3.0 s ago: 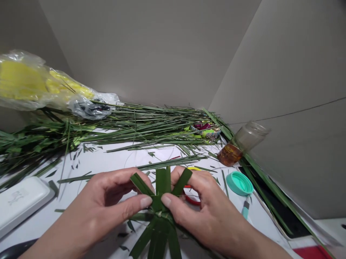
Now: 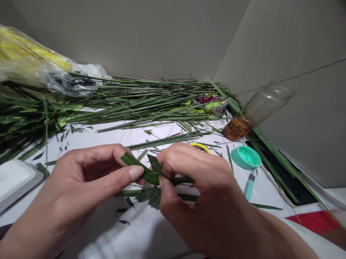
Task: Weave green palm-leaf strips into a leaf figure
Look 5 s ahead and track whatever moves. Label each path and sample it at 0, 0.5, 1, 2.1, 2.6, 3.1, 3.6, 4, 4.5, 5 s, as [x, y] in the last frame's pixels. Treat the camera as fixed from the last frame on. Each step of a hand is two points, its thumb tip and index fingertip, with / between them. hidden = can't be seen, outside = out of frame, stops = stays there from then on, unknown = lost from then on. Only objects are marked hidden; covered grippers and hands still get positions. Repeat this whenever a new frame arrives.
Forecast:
woven green palm-leaf figure: [156, 184] [155, 184] [157, 182] [154, 177] [155, 177] [153, 173] [154, 185] [156, 189] [157, 190] [155, 187]
right hand: [168, 186]/[175, 197] [167, 181]/[164, 192] [172, 174]/[172, 189] [166, 186]/[170, 198] [162, 182]/[165, 199] [161, 188]/[165, 199] [168, 186]/[167, 196] [167, 187]/[174, 199] [168, 186]/[180, 196] [167, 189]/[174, 198]

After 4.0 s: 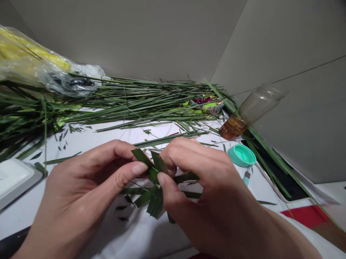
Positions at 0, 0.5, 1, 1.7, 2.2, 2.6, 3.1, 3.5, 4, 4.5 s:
woven green palm-leaf figure: [155, 183] [156, 184] [154, 182] [154, 180] [153, 181] [151, 184] [144, 187] [146, 186] [148, 185] [148, 191]
left hand: [140, 162]/[142, 162] [144, 165]/[141, 168] [144, 170]/[140, 174] [138, 158]/[138, 161] [149, 163]/[143, 158] [143, 161]/[142, 151] [143, 155]/[140, 147] [145, 162]/[143, 169] [146, 168]/[148, 153] [145, 181]/[144, 160]
right hand: [165, 182]/[172, 191] [167, 181]/[178, 189] [166, 183]/[172, 191] [165, 171]/[184, 182] [160, 167]/[183, 180] [152, 170]/[170, 179] [153, 172]/[161, 179] [154, 171]/[157, 175] [152, 167]/[154, 172] [153, 169]/[155, 175]

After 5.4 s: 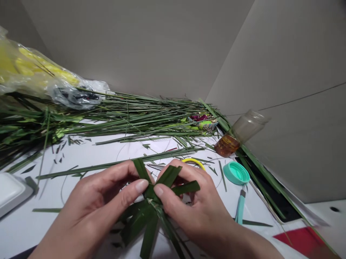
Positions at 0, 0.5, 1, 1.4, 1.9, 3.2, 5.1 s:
left hand: [151, 174]/[152, 166] [145, 182]/[145, 186] [145, 186]/[141, 185] [146, 188]/[145, 191] [150, 186]/[147, 183] [153, 187]/[150, 184] unknown
right hand: [161, 186]/[165, 198] [164, 186]/[169, 200] [167, 194]/[177, 204] [167, 195]/[181, 203] [166, 193]/[181, 201] [160, 198]/[181, 202] [165, 197]/[177, 204]

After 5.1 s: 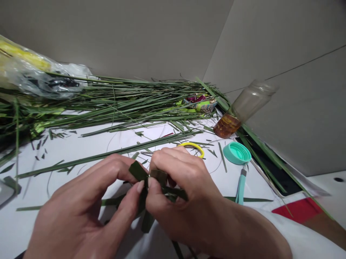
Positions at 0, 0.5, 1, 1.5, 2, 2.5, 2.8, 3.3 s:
woven green palm-leaf figure: [145, 192] [146, 192] [145, 187] [144, 187] [143, 189] [139, 191] [135, 190] [139, 191]
right hand: [157, 185]/[168, 194] [154, 187]/[170, 192] [157, 173]/[161, 184] [155, 174]/[165, 185] [148, 176]/[161, 187] [150, 172]/[160, 182] [147, 172]/[154, 180] [151, 176]/[156, 193]

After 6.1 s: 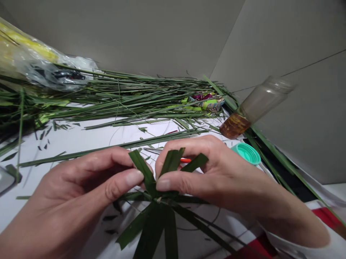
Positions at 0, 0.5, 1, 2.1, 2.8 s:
woven green palm-leaf figure: [156, 198] [154, 205] [160, 205] [164, 201] [167, 206]
left hand: [141, 168]/[138, 164] [141, 170]/[137, 165] [143, 182]/[134, 168] [148, 180]/[140, 161] [151, 178]/[148, 168]
right hand: [153, 181]/[161, 193] [152, 187]/[161, 193] [153, 191]/[169, 194] [163, 185]/[170, 193] [156, 188]/[170, 190]

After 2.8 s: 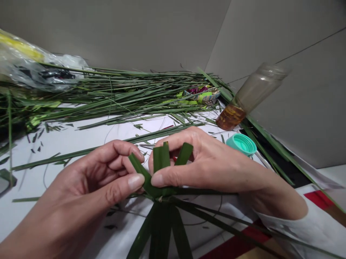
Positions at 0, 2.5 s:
woven green palm-leaf figure: [161, 198] [127, 176]
left hand: [144, 172]/[142, 162] [117, 156]/[106, 151]
right hand: [149, 182]/[164, 183] [140, 154]/[152, 152]

